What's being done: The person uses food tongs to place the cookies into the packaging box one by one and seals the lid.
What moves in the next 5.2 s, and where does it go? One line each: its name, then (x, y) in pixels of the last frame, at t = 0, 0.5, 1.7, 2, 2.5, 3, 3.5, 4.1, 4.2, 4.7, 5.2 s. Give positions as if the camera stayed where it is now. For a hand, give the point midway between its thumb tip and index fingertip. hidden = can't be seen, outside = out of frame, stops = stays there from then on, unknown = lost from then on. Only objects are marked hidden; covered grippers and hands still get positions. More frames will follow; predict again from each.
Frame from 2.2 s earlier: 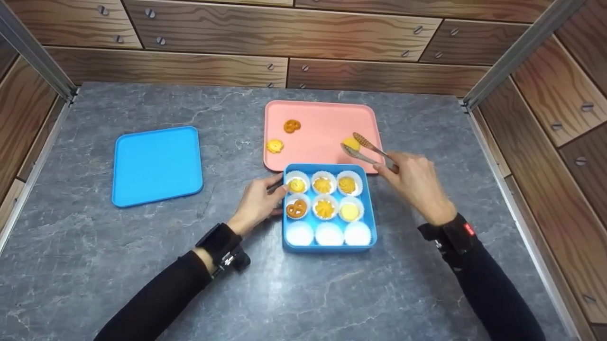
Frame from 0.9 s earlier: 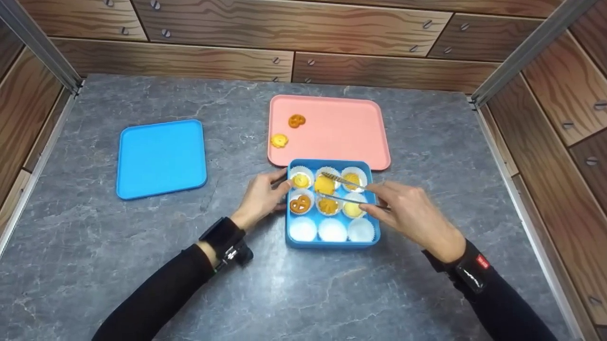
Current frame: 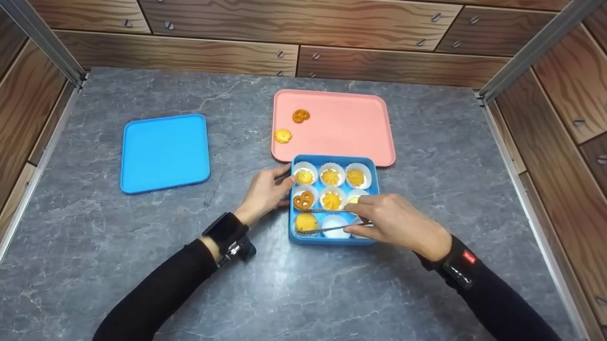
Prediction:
metal food tongs: (334, 221) (333, 222) (336, 194) (340, 164) (321, 138) (312, 131) (301, 126) (302, 132) (305, 132) (325, 137) (324, 136)
yellow swirl cookie: (283, 135) (283, 135) (283, 135) (283, 135) (283, 135) (283, 135) (281, 137) (284, 138) (287, 137) (308, 141) (307, 140)
right hand: (352, 227) (347, 229) (358, 203) (358, 176) (339, 150) (333, 144) (322, 139) (324, 145) (327, 146) (344, 151) (343, 151)

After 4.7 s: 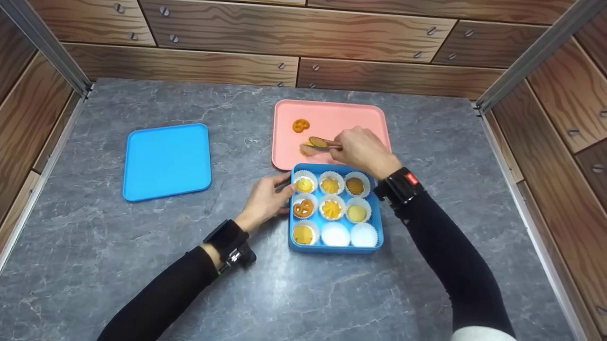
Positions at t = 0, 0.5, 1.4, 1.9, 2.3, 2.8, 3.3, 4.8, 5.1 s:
metal food tongs: (324, 146) (324, 145) (324, 147) (334, 150) (334, 149) (331, 147) (332, 147) (358, 155) (366, 179)
yellow swirl cookie: (307, 150) (307, 149) (309, 149) (310, 149) (309, 149) (309, 149) (309, 149) (330, 152) (336, 178)
right hand: (343, 160) (342, 160) (343, 156) (348, 159) (348, 157) (348, 155) (344, 154) (377, 165) (386, 186)

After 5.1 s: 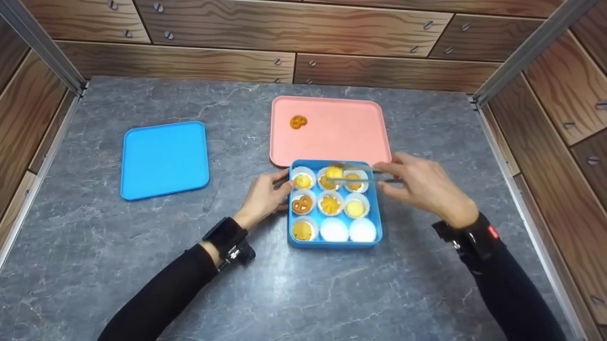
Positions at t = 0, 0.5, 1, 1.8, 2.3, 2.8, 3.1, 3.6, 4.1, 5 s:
metal food tongs: (364, 174) (369, 206) (366, 222) (362, 224) (362, 223) (364, 224) (364, 225) (363, 223) (358, 173) (328, 120)
yellow swirl cookie: (334, 173) (337, 210) (335, 227) (332, 229) (331, 229) (332, 226) (332, 230) stops
right hand: (384, 181) (389, 211) (383, 223) (378, 225) (379, 224) (380, 227) (381, 227) (380, 227) (374, 187) (344, 134)

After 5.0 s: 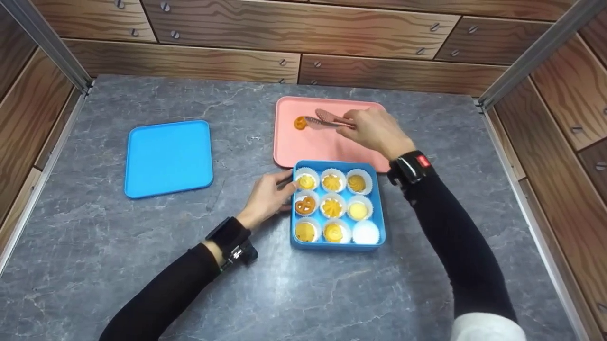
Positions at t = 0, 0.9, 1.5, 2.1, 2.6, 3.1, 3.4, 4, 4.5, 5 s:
metal food tongs: (333, 121) (312, 119) (340, 129) (335, 120) (335, 120) (346, 122) (354, 126) (379, 152) (396, 192) (392, 223)
brown pretzel-shaped cookie: (302, 122) (305, 124) (322, 124) (326, 123) (329, 120) (334, 120) (338, 122) (355, 143) (367, 191) (368, 228)
right hand: (349, 136) (331, 130) (355, 141) (353, 136) (352, 136) (360, 138) (365, 140) (394, 164) (415, 199) (413, 227)

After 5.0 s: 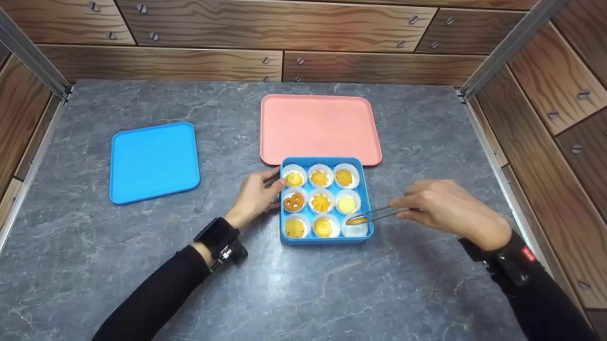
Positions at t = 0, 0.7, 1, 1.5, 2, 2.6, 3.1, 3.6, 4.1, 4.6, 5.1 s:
metal food tongs: (379, 214) (370, 216) (371, 217) (372, 198) (376, 165) (391, 146) (400, 148) (408, 152) (408, 157) stops
right hand: (400, 217) (388, 218) (393, 219) (393, 203) (395, 178) (407, 168) (414, 168) (423, 172) (422, 181) (421, 186) (420, 188)

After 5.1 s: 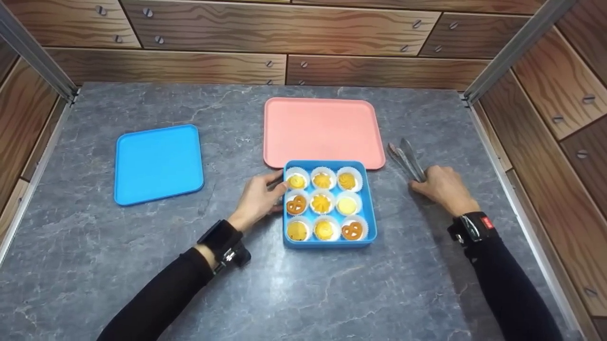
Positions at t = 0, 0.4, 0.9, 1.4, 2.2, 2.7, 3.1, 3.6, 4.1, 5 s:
blue square box lid: (158, 164) (158, 164) (158, 164) (158, 164) (157, 165) (170, 147) (182, 131) (249, 110) (317, 144) (327, 185)
left hand: (296, 182) (295, 181) (240, 163) (147, 162) (128, 175) unknown
right hand: (424, 192) (424, 179) (402, 178) (391, 182) (388, 185) (387, 182) (386, 181) (384, 173) (376, 164) (370, 180)

